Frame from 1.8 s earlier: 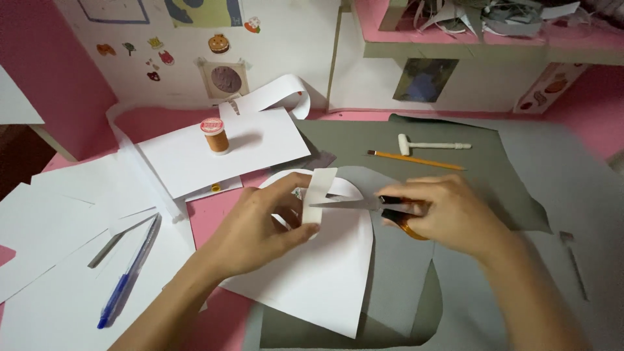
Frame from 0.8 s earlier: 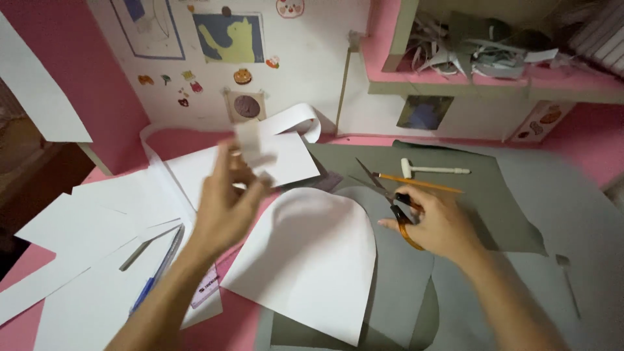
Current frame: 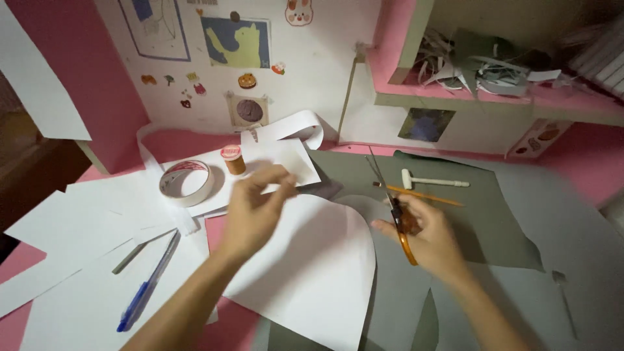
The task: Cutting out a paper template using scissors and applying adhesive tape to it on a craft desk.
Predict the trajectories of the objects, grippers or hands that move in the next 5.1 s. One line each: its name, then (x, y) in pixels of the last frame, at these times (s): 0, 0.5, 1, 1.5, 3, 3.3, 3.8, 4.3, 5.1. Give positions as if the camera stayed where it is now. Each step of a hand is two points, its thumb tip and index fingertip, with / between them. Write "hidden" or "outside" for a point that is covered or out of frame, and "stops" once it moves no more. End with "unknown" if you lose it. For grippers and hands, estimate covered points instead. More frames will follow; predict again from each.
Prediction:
orange-handled scissors: (394, 209) (365, 236) (349, 250) (348, 251) (365, 239) (357, 248) (367, 237) (396, 217) (396, 218)
rounded white paper template: (310, 268) (310, 268) (310, 268) (310, 268) (310, 268) (310, 268) (310, 268) (334, 243) (338, 242)
piece of white tape: (288, 181) (303, 193) (313, 208) (317, 213) (265, 156) (309, 168) (315, 177) (358, 233) (348, 231)
thin strip of white tape: hidden hidden hidden hidden hidden (324, 241) (332, 241) (354, 291) (348, 290)
left hand: (293, 179)/(295, 175) (306, 203)/(300, 209) (311, 208)/(304, 220) (316, 214)/(311, 224) (289, 198)/(262, 160) (305, 239)/(303, 172) (320, 237)/(310, 183) (350, 271)/(354, 238) (348, 255)/(343, 242)
right hand: (374, 230)/(386, 205) (348, 248)/(347, 239) (331, 279)/(338, 261) (327, 284)/(343, 266) (362, 246)/(363, 232) (382, 251)/(361, 243) (357, 246)/(372, 244) (379, 227)/(402, 234) (379, 228)/(406, 238)

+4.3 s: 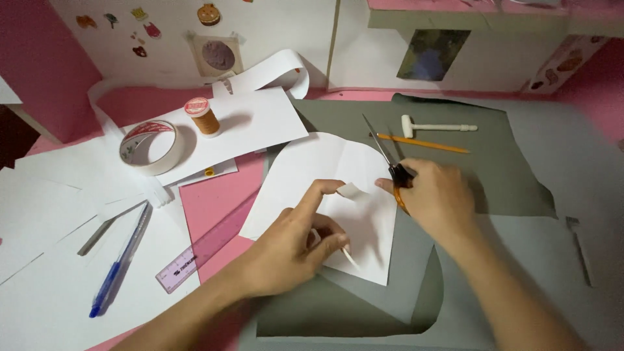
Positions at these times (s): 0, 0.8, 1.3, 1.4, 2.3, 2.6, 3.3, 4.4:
orange-handled scissors: (395, 171) (395, 172) (385, 182) stops
rounded white paper template: (324, 205) (326, 204) (311, 214) (311, 217) (314, 221) (313, 221) (313, 220) (312, 216)
piece of white tape: (351, 192) (340, 190) (349, 194) (346, 198) (331, 230) (339, 230) (345, 232) (327, 211)
thin strip of white tape: (349, 257) (342, 256) (367, 270) (361, 270) hidden hidden hidden hidden
left hand: (343, 236)/(346, 198) (341, 218)/(334, 203) (361, 266)/(348, 207) (357, 267)/(346, 211) (346, 295)/(326, 241) (342, 295)/(335, 237) (342, 296)/(339, 239) (346, 271)/(323, 221)
right hand: (376, 182)/(402, 188) (376, 184)/(406, 192) (368, 197)/(385, 189) (366, 201)/(383, 192) stops

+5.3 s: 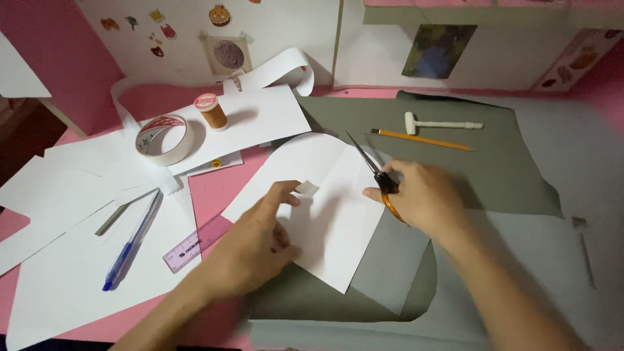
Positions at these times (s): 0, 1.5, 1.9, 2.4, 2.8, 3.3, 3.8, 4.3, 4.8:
orange-handled scissors: (382, 179) (381, 196) (358, 182) (339, 201) (335, 199) (333, 200) (335, 202) (340, 206) (358, 181)
rounded white paper template: (312, 207) (307, 229) (292, 233) stops
piece of white tape: (307, 188) (317, 171) (298, 154) (297, 149) (300, 156) (299, 158) (294, 156) (292, 158) (261, 128)
thin strip of white tape: hidden hidden hidden hidden hidden hidden hidden (310, 158) (322, 147)
left hand: (295, 254)/(299, 192) (313, 183)/(309, 179) (296, 155)/(291, 165) (292, 155)/(257, 112) (296, 162)/(265, 129) (297, 163)/(266, 133) (295, 160)/(261, 131) (295, 161)/(264, 134) (294, 159)/(289, 134)
right hand: (364, 194)/(385, 188) (367, 224)/(379, 190) (339, 207)/(342, 184) (317, 230)/(322, 205) (316, 235)/(323, 212) (311, 233)/(321, 213) (312, 229)/(327, 218) (314, 227)/(350, 219) (360, 200)/(360, 168)

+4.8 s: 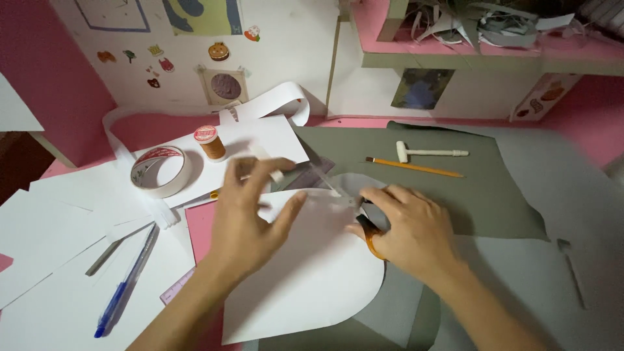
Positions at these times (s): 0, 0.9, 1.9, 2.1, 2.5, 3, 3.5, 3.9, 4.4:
orange-handled scissors: (359, 212) (359, 215) (377, 226) (369, 226) (384, 205) (383, 204) (380, 207) stops
rounded white paper template: (297, 265) (297, 265) (297, 265) (297, 265) (304, 235) stops
piece of white tape: (267, 164) (288, 170) (348, 229) (339, 225) (347, 245) (343, 251) stops
thin strip of white tape: (323, 178) (322, 195) (348, 272) (353, 259) (357, 300) (352, 303) (353, 302) (352, 304) (346, 308)
left hand: (300, 193)/(295, 169) (306, 207)/(305, 206) (316, 279)/(353, 276) (341, 272)/(347, 267) (353, 301)/(353, 299) (351, 300)/(345, 302) (347, 300)/(342, 303) (343, 303)/(337, 307) (340, 305)/(338, 312)
right hand: (361, 230)/(360, 199) (355, 231)/(354, 200) (362, 258)/(362, 233) (357, 261)/(358, 241) (368, 229)/(375, 209) (364, 224)/(373, 207) (363, 226)/(371, 207) stops

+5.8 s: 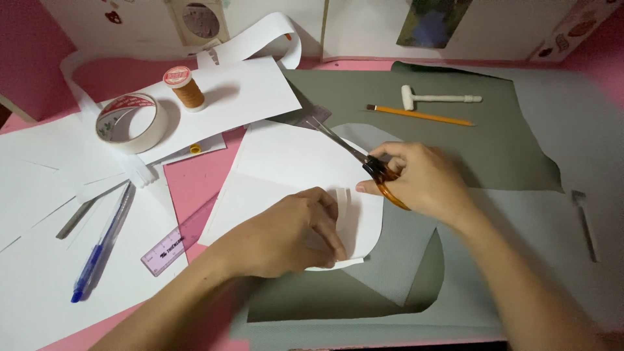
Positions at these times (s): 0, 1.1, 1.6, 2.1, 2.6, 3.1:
piece of white tape: (342, 207) (367, 203) (371, 201) (374, 208) (380, 214) (377, 214)
left hand: (331, 264)/(345, 259) (344, 261)/(371, 265) (348, 256)/(355, 265) (348, 258)/(354, 267) (351, 259)/(357, 270) (345, 254)/(350, 270)
right hand: (359, 190)/(368, 165) (378, 182)/(366, 173) (369, 182)/(366, 173) (388, 188)/(365, 169) (380, 187)/(364, 176) (380, 184)/(366, 171)

